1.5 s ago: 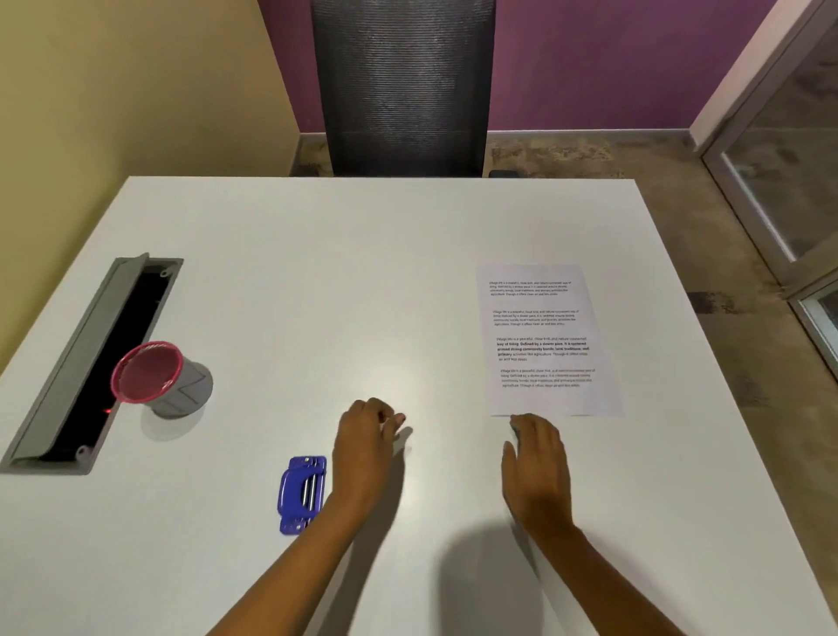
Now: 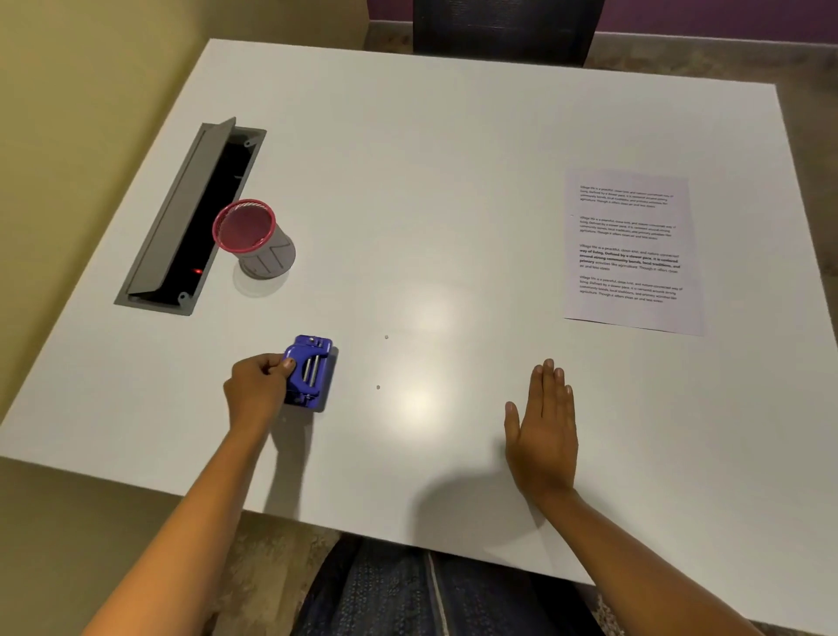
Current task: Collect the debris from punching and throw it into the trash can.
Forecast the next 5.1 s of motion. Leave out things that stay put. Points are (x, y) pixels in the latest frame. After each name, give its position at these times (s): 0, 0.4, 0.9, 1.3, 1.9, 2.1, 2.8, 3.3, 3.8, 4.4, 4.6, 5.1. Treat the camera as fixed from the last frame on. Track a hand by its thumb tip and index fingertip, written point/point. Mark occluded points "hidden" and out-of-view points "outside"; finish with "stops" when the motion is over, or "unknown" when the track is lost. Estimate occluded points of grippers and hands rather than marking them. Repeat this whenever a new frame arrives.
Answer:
blue hole punch: (308, 371) (245, 381) stops
left hand: (280, 361)/(287, 368) (222, 373)/(229, 381) (249, 367)/(216, 342) (338, 407)/(325, 372) stops
right hand: (516, 404)/(546, 373) (515, 403)/(544, 371) (517, 404)/(545, 372) (489, 391)/(501, 358) (395, 333)/(391, 334) (400, 333)/(391, 336) (404, 355)/(403, 354) (390, 378)/(381, 383) (381, 379)/(380, 384) (386, 386)/(387, 384) (390, 380)/(394, 374) (349, 305)/(340, 310)

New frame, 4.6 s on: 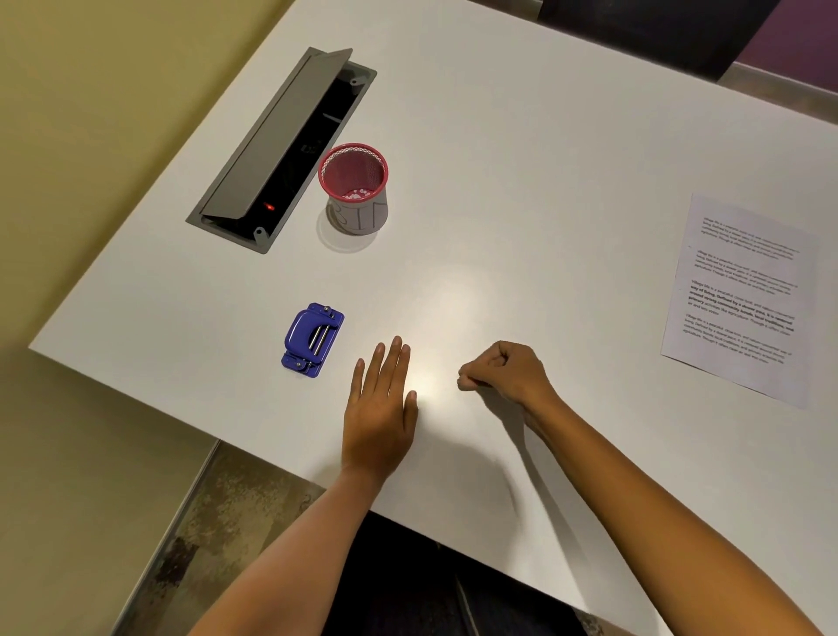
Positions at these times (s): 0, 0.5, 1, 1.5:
right hand: (474, 377)/(477, 372) (453, 289)/(442, 291) (366, 165)/(361, 158) (349, 170)/(347, 157)

